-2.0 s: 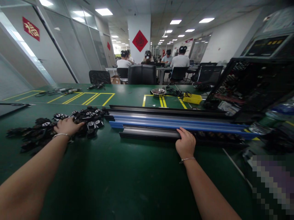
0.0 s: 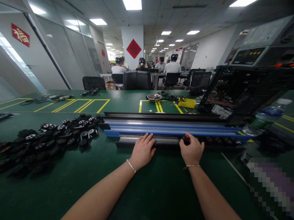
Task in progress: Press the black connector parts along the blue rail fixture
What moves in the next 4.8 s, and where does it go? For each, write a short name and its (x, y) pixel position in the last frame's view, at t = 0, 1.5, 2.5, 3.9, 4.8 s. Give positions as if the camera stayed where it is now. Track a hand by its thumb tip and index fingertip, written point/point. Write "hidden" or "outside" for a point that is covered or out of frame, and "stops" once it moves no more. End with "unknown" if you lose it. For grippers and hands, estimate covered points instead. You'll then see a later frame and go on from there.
small black fan: (187, 141) (169, 139) (165, 139) (156, 138) (151, 138)
left hand: (155, 148)/(156, 140) (154, 149)/(156, 140) (154, 149)/(157, 139) (159, 153)/(162, 138) (155, 151)/(157, 137)
right hand: (183, 140)/(185, 134) (172, 140)/(173, 135) (175, 144)/(169, 141) (171, 149)/(161, 140) (170, 149)/(161, 140)

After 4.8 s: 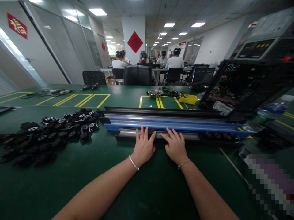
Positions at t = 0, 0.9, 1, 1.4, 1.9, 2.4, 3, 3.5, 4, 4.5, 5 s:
small black fan: (151, 132) (147, 131) (147, 131) (142, 131) (136, 131) (131, 130) (126, 130) (120, 130) (115, 129) (113, 129) (93, 130)
left hand: (154, 145)/(156, 132) (150, 142)/(152, 132) (150, 141)/(152, 132) (147, 138)/(147, 132) (140, 135)/(140, 131) (135, 134)/(136, 131) (130, 133)/(130, 131) (124, 133)/(125, 131) (118, 132)/(120, 130) (116, 132)/(118, 130) (98, 134)/(100, 133)

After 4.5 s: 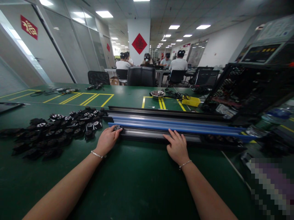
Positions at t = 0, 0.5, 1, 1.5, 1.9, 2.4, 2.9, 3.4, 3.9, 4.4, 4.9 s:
small black fan: (117, 128) (98, 128) (97, 125) stops
small black fan: (210, 138) (210, 138) (210, 139) (210, 139) (209, 139) (204, 138) (197, 137) (191, 137) (187, 137) (185, 137) (182, 136)
left hand: (119, 131)/(121, 129) (102, 132)/(104, 131) (104, 132)/(105, 127) (142, 138)/(143, 130) stops
right hand: (171, 144)/(163, 135) (171, 144)/(164, 135) (198, 137)/(203, 129) (207, 140)/(211, 133) (205, 139)/(209, 133) (200, 138)/(205, 133) (194, 137)/(197, 132) (188, 137)/(190, 132) (183, 136)/(185, 132) (182, 137)/(186, 135) (178, 137)/(182, 136)

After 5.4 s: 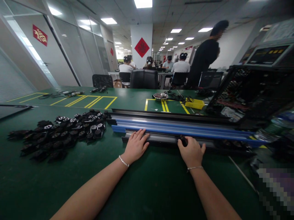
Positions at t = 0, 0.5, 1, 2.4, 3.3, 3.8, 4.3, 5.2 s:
small black fan: (184, 141) (181, 140) (179, 140) (168, 137) (161, 136) (159, 136) (156, 135) (152, 135)
left hand: (148, 143)/(149, 135) (157, 151)/(161, 138) (170, 155)/(174, 141) (176, 148)/(176, 140) (167, 145)/(167, 138) (164, 144)/(165, 138) (162, 143)/(163, 137) (157, 142)/(158, 137)
right hand: (180, 140)/(183, 140) (177, 140)/(180, 141) (177, 141)/(178, 140) (179, 141)/(178, 135) stops

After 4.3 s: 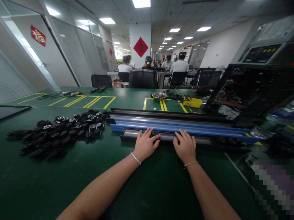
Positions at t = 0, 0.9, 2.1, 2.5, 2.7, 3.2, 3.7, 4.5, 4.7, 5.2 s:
small black fan: (153, 133) (150, 133) (148, 132) (146, 132) (144, 132) (140, 132) (136, 132) (129, 131) stops
left hand: (159, 141)/(160, 135) (154, 140)/(156, 135) (151, 139)/(155, 135) (149, 138)/(152, 135) (147, 138)/(150, 134) (142, 137)/(145, 134) (137, 137)/(141, 134) (130, 135)/(133, 133) stops

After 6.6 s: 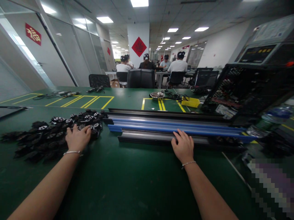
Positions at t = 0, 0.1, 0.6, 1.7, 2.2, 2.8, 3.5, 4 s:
small black fan: (220, 140) (220, 140) (220, 140) (214, 140) (210, 139) (203, 139) (193, 138) (188, 137)
left hand: (91, 128)/(89, 126) (94, 127)/(91, 124) (148, 141)/(149, 132) (147, 141)/(148, 133) stops
right hand: (174, 138)/(174, 132) (174, 138)/(174, 133) (212, 138)/(223, 136) (208, 139)/(213, 137) (204, 138)/(208, 137) (198, 138)/(202, 137) (188, 137)/(192, 136) (185, 136)/(188, 136)

